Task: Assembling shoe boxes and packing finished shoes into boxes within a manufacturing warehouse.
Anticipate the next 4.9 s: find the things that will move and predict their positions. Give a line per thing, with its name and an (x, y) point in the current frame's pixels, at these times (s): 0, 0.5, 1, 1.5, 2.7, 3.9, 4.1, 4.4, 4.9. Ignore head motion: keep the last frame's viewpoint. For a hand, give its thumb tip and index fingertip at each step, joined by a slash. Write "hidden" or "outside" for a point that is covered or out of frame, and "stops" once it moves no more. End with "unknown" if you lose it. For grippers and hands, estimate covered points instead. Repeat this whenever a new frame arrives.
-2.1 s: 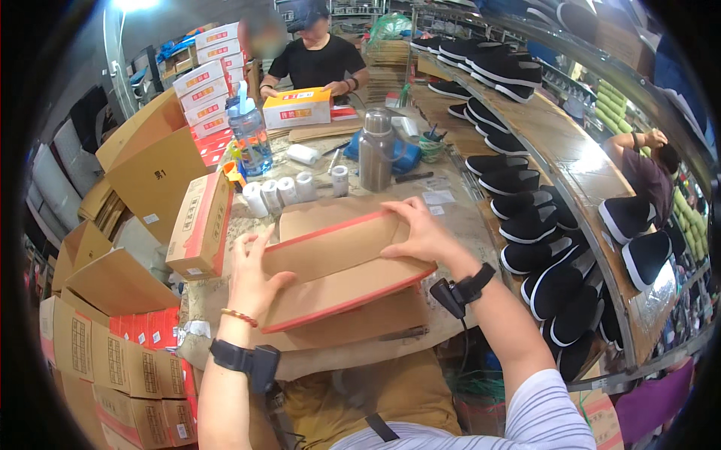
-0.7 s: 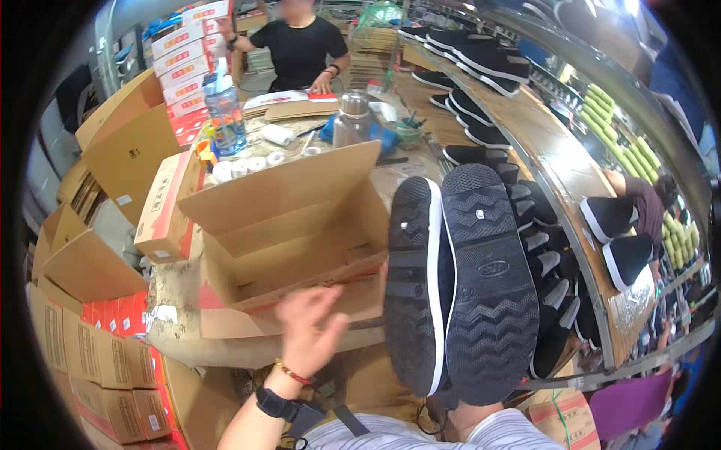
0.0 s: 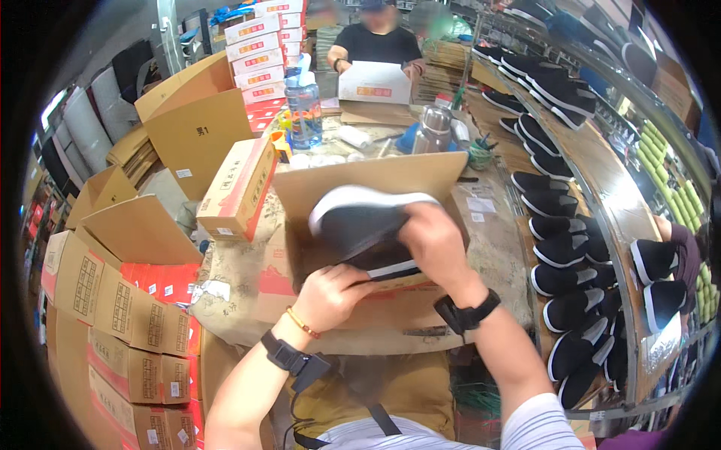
brown shoe box with red stripe: (366, 225) (358, 239) (364, 258) (374, 271) (98, 410) (101, 391) stops
brown shoe box with red stripe: (383, 309) (383, 309) (383, 309) (383, 309) (383, 309) (355, 265) (339, 261) (379, 266) (355, 227)
black slip-on shoe: (385, 265) (374, 276) hidden hidden hidden hidden hidden hidden hidden
black slip-on shoe: (366, 219) (369, 239) hidden hidden hidden hidden hidden hidden hidden
left hand: (361, 291)/(368, 288) (315, 251)/(286, 216) (344, 297)/(345, 230) (363, 316)/(364, 256) unknown
right hand: (409, 229)/(412, 229) (434, 235)/(432, 218) (428, 280)/(402, 229) (465, 242)/(462, 217) (303, 423)/(285, 406) (434, 324)/(455, 284) (418, 329)/(436, 286) (528, 264)/(488, 258) (352, 216)/(364, 217)

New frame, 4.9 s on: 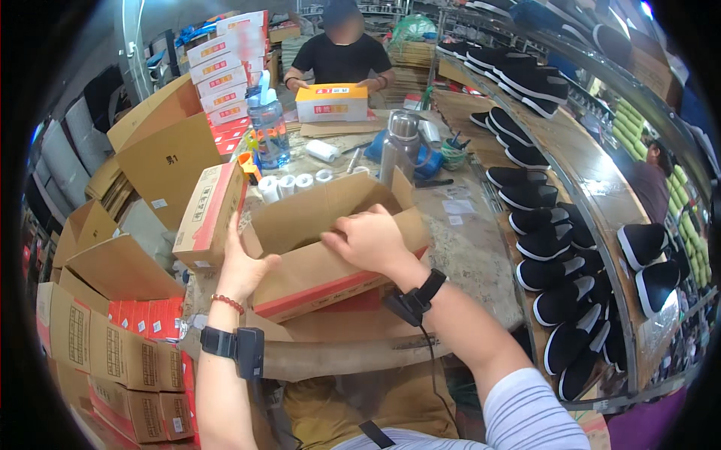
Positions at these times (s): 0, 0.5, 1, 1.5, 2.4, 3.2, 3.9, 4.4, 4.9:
brown shoe box with red stripe: (332, 247) (343, 261) (361, 261) (358, 265) (323, 264) (323, 264) (358, 270) (350, 276) (361, 287)
black slip-on shoe: (539, 219) (539, 219) (539, 219) (538, 223) (470, 305) (349, 303) hidden hidden hidden
black slip-on shoe: (546, 242) (546, 242) (546, 242) (537, 251) (541, 279) (352, 236) hidden hidden hidden
left hand: (277, 257)/(234, 210) (273, 262)/(262, 233) (296, 273)/(291, 241) (322, 283)/(314, 249) (397, 334)/(401, 311) (341, 307)/(355, 295) (274, 286)/(285, 271) (335, 323)/(331, 256) (345, 341)/(343, 284)
right hand: (329, 236)/(341, 235) (386, 241)/(381, 197) (444, 228)/(445, 206) (546, 224)/(552, 224) (506, 247)/(484, 228) (401, 239)/(405, 226) (434, 229)/(432, 208) (408, 292)/(380, 237) (433, 266)/(422, 237)

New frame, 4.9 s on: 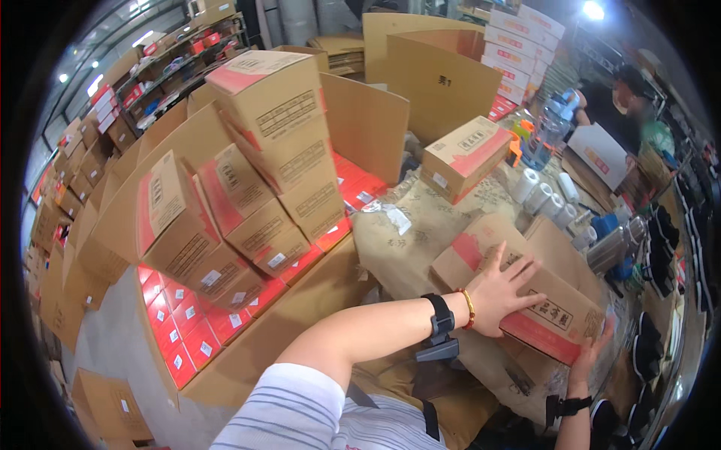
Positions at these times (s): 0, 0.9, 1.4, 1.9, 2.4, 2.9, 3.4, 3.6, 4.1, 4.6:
brown shoe box with red stripe: (546, 309) (482, 143) (480, 129) (478, 121) stops
brown shoe box with red stripe: (467, 253) (467, 253) (467, 253) (467, 253) (467, 253) (526, 289) (568, 305) (591, 296) (570, 281) (555, 298)
left hand: (500, 335)/(546, 297) (448, 165)/(455, 143) (466, 173)/(434, 119) (462, 157)/(435, 107) (456, 163)/(426, 116) (436, 263)/(430, 235) (481, 247)/(508, 209) (521, 218)/(526, 201) (500, 231)/(528, 186) (507, 258)/(527, 228)
right hand: (588, 339)/(594, 315) (556, 321)/(563, 311) (532, 320)/(546, 311) (529, 320)/(543, 313) (531, 321)/(543, 315) (522, 368)/(551, 359) (571, 384)/(583, 371) (617, 367)/(627, 350) (614, 299)/(619, 294) (584, 312)/(604, 297)

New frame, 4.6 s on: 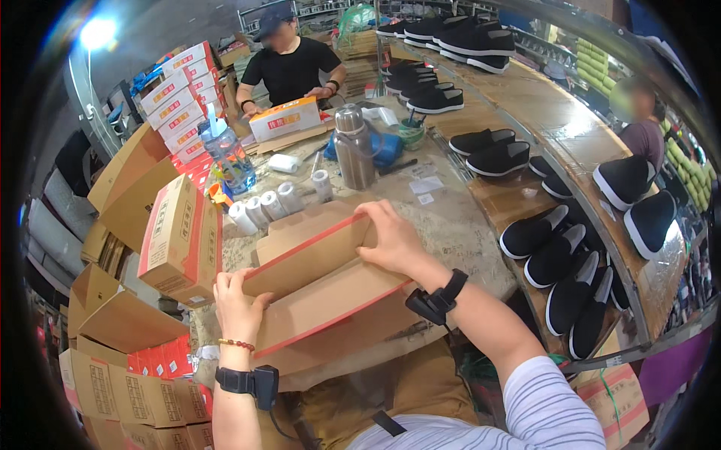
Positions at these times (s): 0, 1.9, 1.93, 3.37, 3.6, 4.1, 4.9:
brown shoe box with red stripe: (321, 279) (291, 267) (291, 267) (316, 273) (316, 277) (322, 276) (332, 291)
left hand: (264, 302)/(248, 269) (272, 300)/(267, 284) (254, 297)/(247, 285) (308, 324)/(291, 264) (316, 328)/(292, 268) (306, 329)/(291, 280) (301, 349)/(298, 313)
right hand: (359, 249)/(361, 215) (414, 258)/(390, 254) (411, 256)/(386, 251) (368, 277)/(331, 241) (355, 284)/(343, 239) (372, 291)/(346, 249) (392, 266)/(383, 234)

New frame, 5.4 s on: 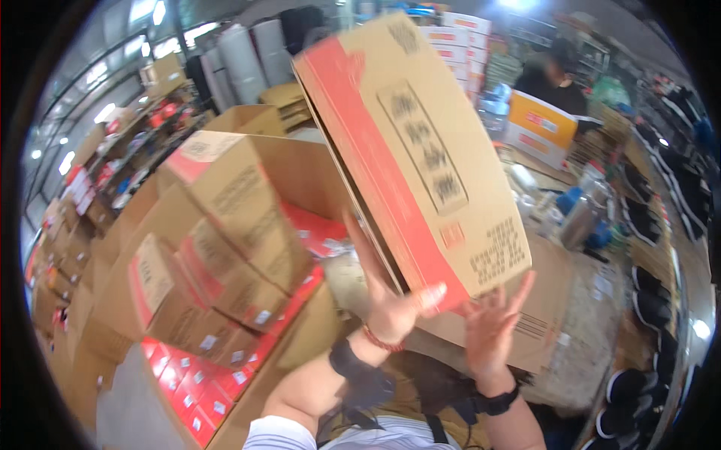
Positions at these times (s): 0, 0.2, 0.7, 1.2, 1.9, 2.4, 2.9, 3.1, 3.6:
brown shoe box with red stripe: (415, 163) (255, 82) (188, 134) (195, 138) stops
brown shoe box with red stripe: (524, 309) (524, 309) (524, 309) (485, 286) (540, 309) (529, 268) (525, 278) (528, 286) (524, 298)
left hand: (437, 284)/(354, 215) (243, 141)/(226, 112) (146, 127)/(161, 118) (416, 308)/(399, 276) (476, 274)/(493, 232) (484, 256)/(464, 208) (477, 263)/(476, 230) (471, 270)/(481, 238) (494, 285)/(492, 266)
right hand: (521, 314)/(522, 269) (529, 305)/(535, 272) (519, 308)/(521, 290) (514, 361)/(535, 337) (613, 346)/(598, 328) (521, 276)/(518, 274) (552, 295)/(564, 255) (554, 286)/(572, 263) (627, 359)/(638, 353)

